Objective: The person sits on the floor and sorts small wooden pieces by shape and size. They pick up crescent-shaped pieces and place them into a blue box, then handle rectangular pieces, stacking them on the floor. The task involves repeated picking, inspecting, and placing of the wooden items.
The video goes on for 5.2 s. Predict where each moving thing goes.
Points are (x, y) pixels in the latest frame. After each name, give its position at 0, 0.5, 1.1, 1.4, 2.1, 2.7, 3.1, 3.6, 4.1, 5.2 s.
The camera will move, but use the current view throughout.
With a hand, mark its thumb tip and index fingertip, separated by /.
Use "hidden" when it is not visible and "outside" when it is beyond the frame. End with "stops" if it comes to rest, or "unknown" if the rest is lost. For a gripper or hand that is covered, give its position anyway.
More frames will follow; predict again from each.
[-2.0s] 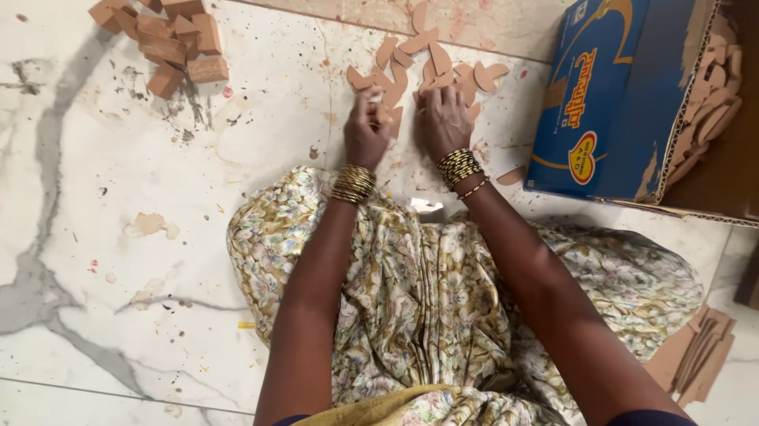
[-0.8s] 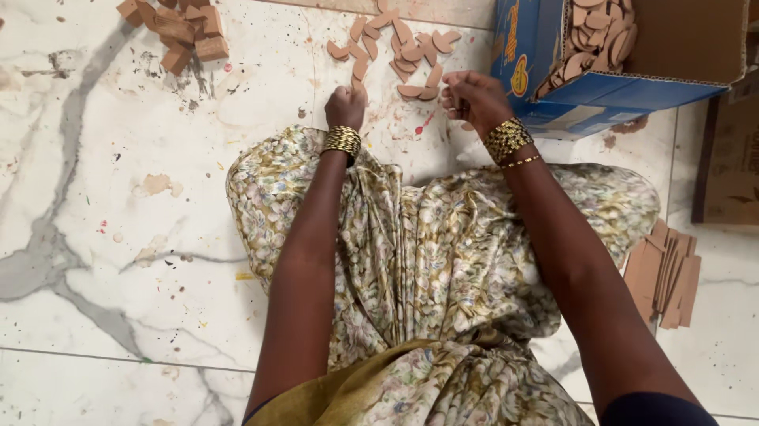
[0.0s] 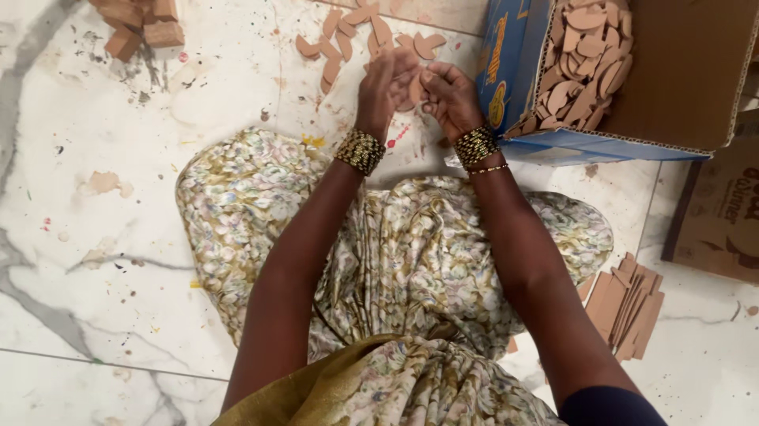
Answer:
left hand: (387, 48)/(410, 46) (464, 128)/(462, 122) (385, 59)/(370, 41) (399, 79)/(373, 60) (378, 143)/(350, 119) outside outside (373, 66)/(344, 36) (395, 12)/outside (335, 59)/(335, 58)
right hand: (424, 64)/(422, 58) (447, 61)/(438, 55) (429, 87)/(428, 80) (432, 90)/(428, 88) (418, 91)/(415, 87) outside (717, 5)/outside (415, 103)/(423, 62) (421, 112)/(429, 82) (395, 85)/(390, 63)

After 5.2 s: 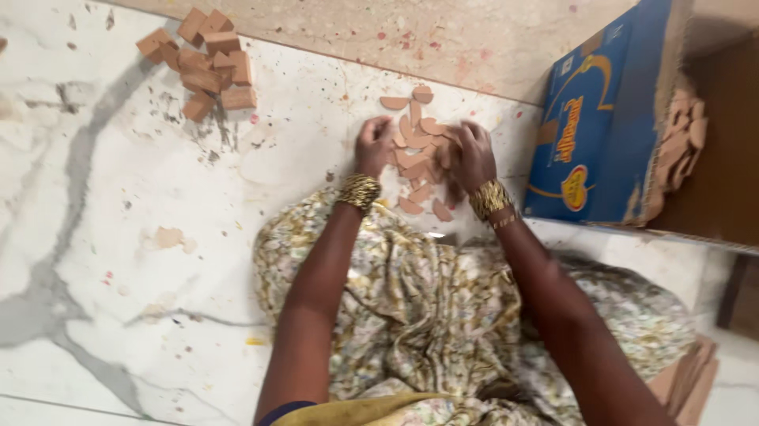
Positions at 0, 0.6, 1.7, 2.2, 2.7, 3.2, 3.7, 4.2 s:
left hand: (394, 117)/(393, 115) (384, 103)/(399, 106) (377, 109)/(380, 106) (413, 137)/(402, 139) (381, 132)/(382, 114) (395, 134)/(399, 124) (400, 132)/(395, 124) (414, 170)/(393, 154)
right hand: (452, 143)/(449, 123) (415, 105)/(411, 100) (416, 113)/(415, 99) (478, 165)/(481, 166) (449, 151)/(449, 151) (425, 174)/(426, 171) (422, 164)/(431, 165) (487, 159)/(478, 163)

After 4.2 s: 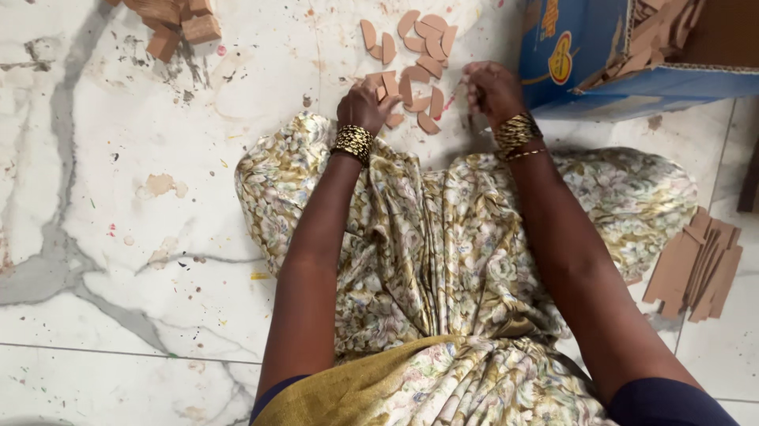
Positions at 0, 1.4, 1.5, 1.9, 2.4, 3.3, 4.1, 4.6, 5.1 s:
left hand: (399, 93)/(376, 80) outside outside (369, 66)/(359, 55) (381, 25)/(373, 21) (400, 90)/(390, 92) (416, 59)/(427, 66) outside outside
right hand: (470, 60)/(461, 67) outside outside (434, 90)/(425, 77) (455, 79)/(448, 67) (444, 82)/(453, 74) (421, 89)/(419, 56) outside (536, 1)/outside

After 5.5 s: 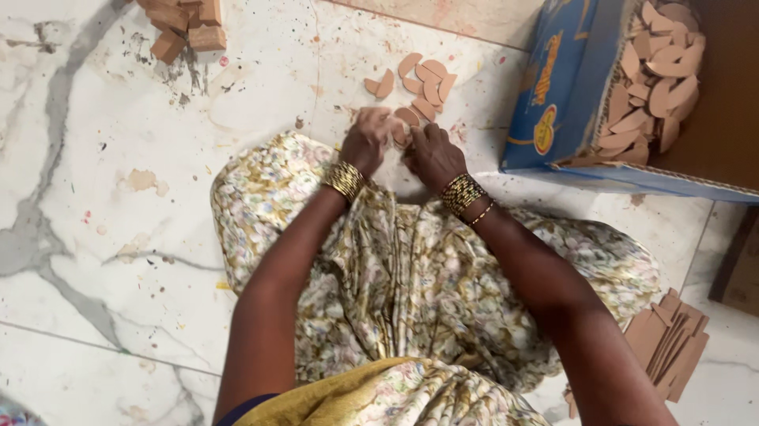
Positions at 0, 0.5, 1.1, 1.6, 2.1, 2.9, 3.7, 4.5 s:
left hand: (382, 124)/(396, 117) (410, 134)/(399, 124) (380, 115)/(368, 110) (373, 104)/(366, 103) (383, 139)/(372, 127) outside (376, 104)/(377, 76) (375, 113)/(371, 79)
right hand: (409, 160)/(412, 128) (428, 144)/(432, 132) (453, 133)/(457, 129) (432, 147)/(438, 138) (429, 141)/(434, 135) (746, 26)/outside (411, 127)/(404, 104) (441, 114)/(450, 105)

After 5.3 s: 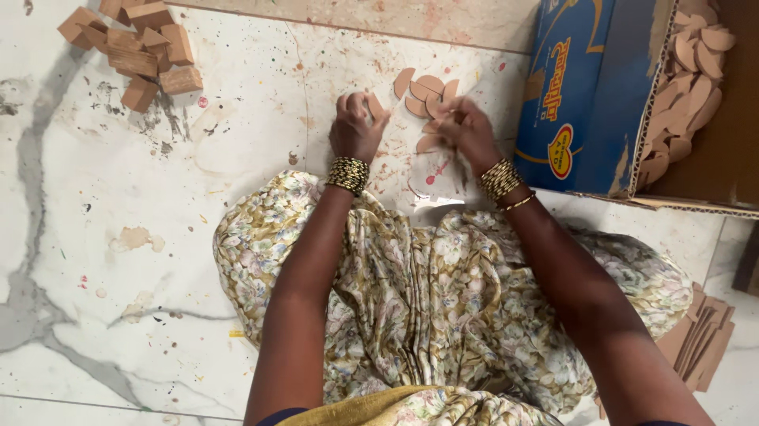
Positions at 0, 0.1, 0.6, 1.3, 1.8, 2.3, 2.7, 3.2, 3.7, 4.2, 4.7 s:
left hand: (386, 114)/(366, 99) (387, 116)/(371, 106) (381, 114)/(385, 114) outside (508, 13)/(499, 6) (420, 113)/(420, 91) (411, 128)/(407, 113) (399, 111)/(393, 103) (412, 113)/(401, 106) (414, 121)/(409, 112) (421, 131)/(411, 125)
right hand: (437, 124)/(440, 116) (432, 141)/(431, 127) (419, 143)/(426, 136) outside (626, 74)/(626, 68) (438, 119)/(432, 102) (445, 122)/(445, 109) (437, 142)/(443, 127) (433, 144)/(443, 136) (457, 111)/(458, 110) (443, 123)/(449, 116)

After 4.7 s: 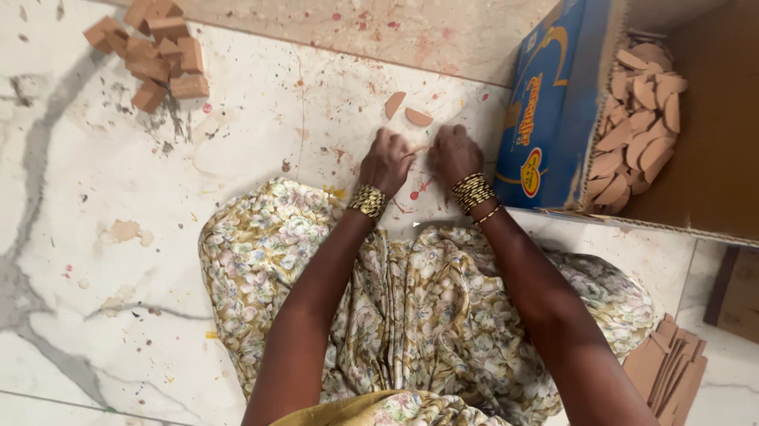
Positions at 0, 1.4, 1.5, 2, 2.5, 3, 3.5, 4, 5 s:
blue cardboard box: (634, 121) (634, 121) (634, 121) (634, 121) (634, 121) (634, 121) (658, 121) (559, 79) (300, 47)
left hand: (411, 152)/(402, 147) (464, 48)/(459, 38) (427, 63)/(423, 58) (400, 112)/(405, 97) (423, 111)/(423, 98) (752, 106)/outside (553, 111)/(553, 29) (422, 93)/(399, 17) (318, 139)/(206, 76)
right hand: (431, 147)/(437, 141) (578, 97)/(581, 96) (469, 112)/(468, 100) (421, 142)/(414, 127) (431, 114)/(426, 103) outside (755, 145)/outside (665, 110)/(677, 85) (374, 55)/(405, 30)

